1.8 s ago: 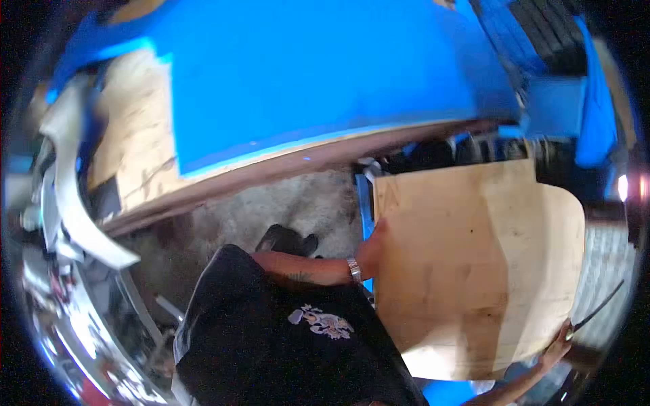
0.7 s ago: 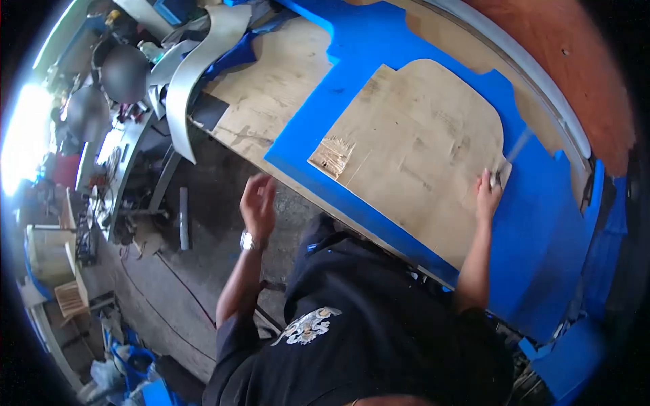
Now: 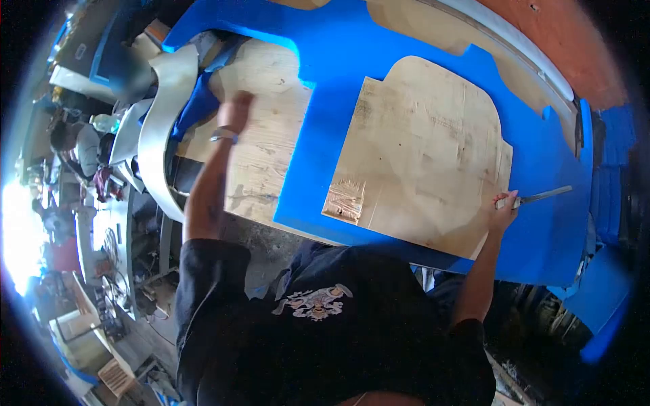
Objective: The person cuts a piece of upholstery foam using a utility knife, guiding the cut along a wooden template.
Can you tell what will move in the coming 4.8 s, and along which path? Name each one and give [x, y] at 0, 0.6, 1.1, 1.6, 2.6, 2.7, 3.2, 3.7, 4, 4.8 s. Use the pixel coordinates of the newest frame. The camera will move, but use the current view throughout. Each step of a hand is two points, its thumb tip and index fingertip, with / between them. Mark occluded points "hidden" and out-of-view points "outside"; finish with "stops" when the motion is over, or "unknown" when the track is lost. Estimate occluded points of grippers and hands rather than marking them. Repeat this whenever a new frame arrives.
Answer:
shaped plywood template: [425, 157] [427, 160] [414, 172] [386, 172] [379, 163] [379, 162] [377, 163] [391, 173] [379, 169] [387, 172]
long knife with wrapped handle: [535, 197] [522, 184] [531, 199] [513, 204] [518, 206] [518, 206] [517, 203] [506, 189] [490, 204] [499, 198]
left hand: [250, 98]/[250, 98] [362, 151]/[341, 136] [336, 130]/[330, 135] [299, 152]/[296, 149] [299, 151]/[298, 148] [300, 151]/[300, 147] [301, 151]/[299, 144] [291, 148]/[295, 141] stops
right hand: [515, 191]/[507, 196] [506, 204]/[509, 212] [499, 206]/[501, 209] [480, 207]/[482, 216] [485, 208]/[488, 212] [484, 208]/[487, 212] [482, 206]/[487, 209] [481, 204]/[482, 203] [476, 203]/[480, 203] [481, 206]/[482, 203]

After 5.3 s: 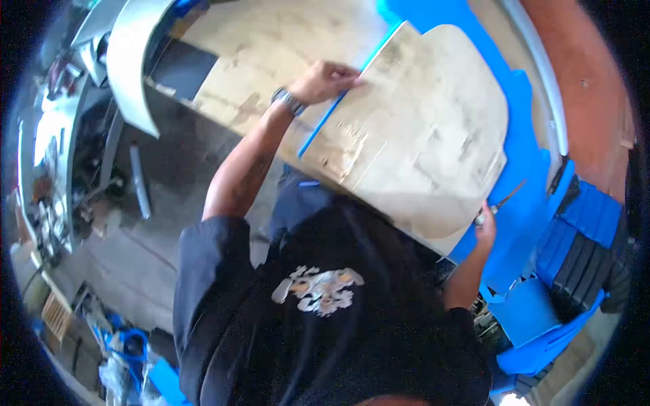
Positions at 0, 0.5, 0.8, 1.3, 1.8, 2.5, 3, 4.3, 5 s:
long knife with wrapped handle: [502, 201] [503, 200] [503, 208] [512, 245] [490, 264] [510, 207] [509, 198] [512, 198] [418, 330]
left hand: [360, 83]/[358, 77] [362, 82]/[357, 73] [342, 55]/[339, 43] [467, 207]/[483, 190] [472, 214]/[487, 200] [478, 205]/[491, 190] [473, 205]/[484, 187] stops
right hand: [484, 200]/[481, 202] [485, 200]/[480, 198] [487, 203]/[483, 203] [504, 245]/[504, 242] [478, 270]/[480, 266] [500, 222]/[501, 219] [497, 214]/[498, 213] [497, 211]/[499, 208] [419, 334]/[418, 330]

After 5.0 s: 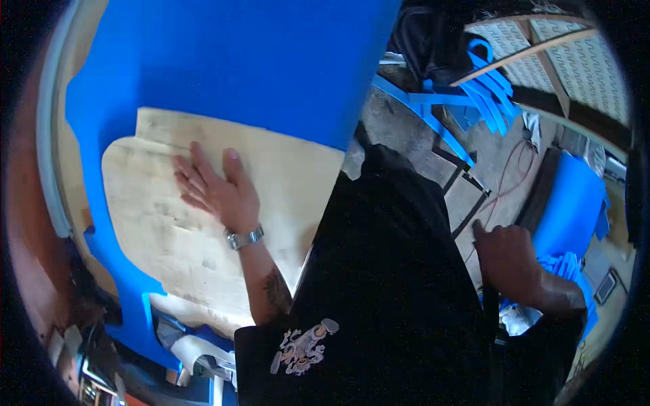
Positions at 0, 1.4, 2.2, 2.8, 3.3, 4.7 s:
long knife with wrapped handle: [474, 235] [383, 178] [274, 322] [227, 361] [176, 339] hidden
left hand: [236, 148]/[195, 140] [231, 151]/[192, 144] [311, 318]/[294, 298] [248, 364]/[249, 360] [185, 348]/[183, 343] [163, 335]/[159, 326]
right hand: [479, 243]/[478, 226] [429, 210]/[420, 187] [349, 301]/[312, 319] outside outside [186, 285]/[174, 279]

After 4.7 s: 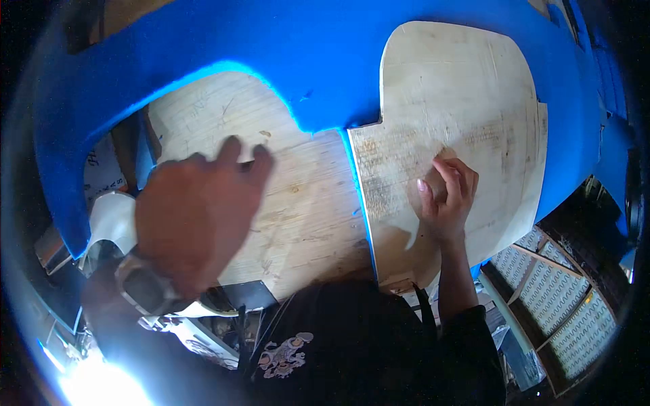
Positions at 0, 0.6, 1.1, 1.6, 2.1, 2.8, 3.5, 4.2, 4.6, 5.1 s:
long knife with wrapped handle: hidden [309, 152] [252, 165] [335, 219] [489, 227] hidden [408, 47] [398, 46] [400, 44] outside
left hand: [233, 188]/[252, 158] [260, 185]/[277, 159] [204, 204]/[212, 176] [337, 263]/[346, 243] [476, 249]/[477, 239] [562, 108]/[542, 108] [526, 108]/[518, 108] [523, 106]/[515, 103] stops
right hand: [420, 181]/[437, 162] [422, 182]/[437, 161] [423, 183]/[436, 161] [426, 188]/[441, 169] [468, 266]/[496, 251] unknown

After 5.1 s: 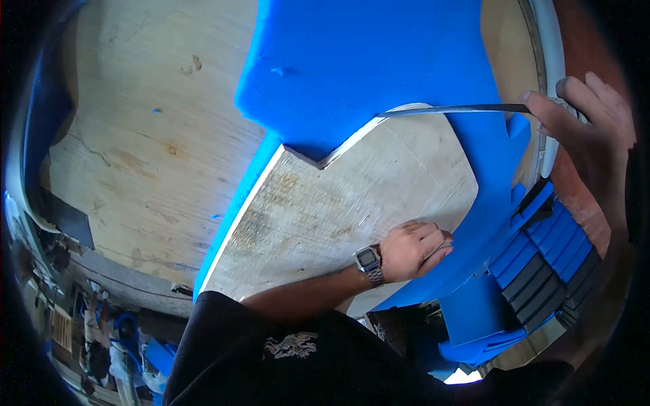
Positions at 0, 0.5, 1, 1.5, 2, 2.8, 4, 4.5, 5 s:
long knife with wrapped handle: [487, 108] [503, 119] [504, 149] [499, 182] [495, 218] [497, 234] [498, 244] [506, 222] [488, 256]
left hand: [448, 252]/[448, 243] [448, 250]/[450, 240] [442, 251]/[448, 240] [442, 253]/[450, 240] [426, 257]/[431, 242] [428, 244]/[437, 235] [475, 198]/[472, 192] [471, 185]/[467, 186] [476, 190]/[471, 190]
right hand: [555, 122]/[538, 95] [553, 147]/[548, 121] [536, 185]/[537, 159] [523, 216]/[529, 197] [509, 247]/[516, 230] [499, 261]/[507, 248] [489, 255]/[496, 248] [502, 228]/[503, 221] [480, 275]/[484, 263]

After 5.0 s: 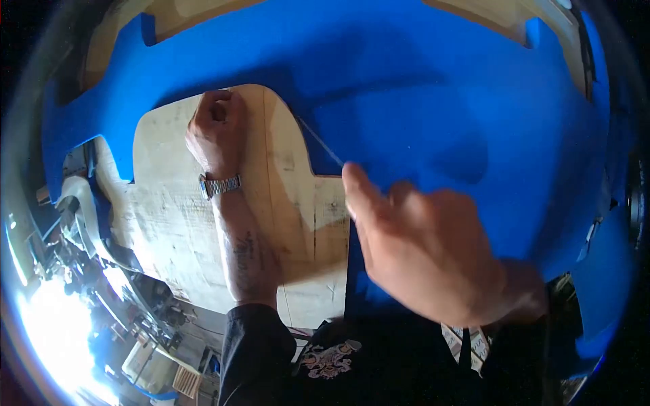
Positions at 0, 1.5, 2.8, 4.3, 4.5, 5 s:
long knife with wrapped handle: [330, 152] [351, 53] [284, 73] [369, 218] [380, 199] [406, 155]
left hand: [235, 95]/[231, 101] [224, 113]/[225, 113] [211, 106]/[208, 103] [215, 103]/[207, 97] [217, 104]/[208, 98] [225, 105]/[228, 102]
right hand: [372, 213]/[356, 176] [400, 104]/[395, 75] [326, 81]/[314, 61] [409, 241]/[399, 209] [421, 235]/[407, 202] [449, 181]/[446, 156]

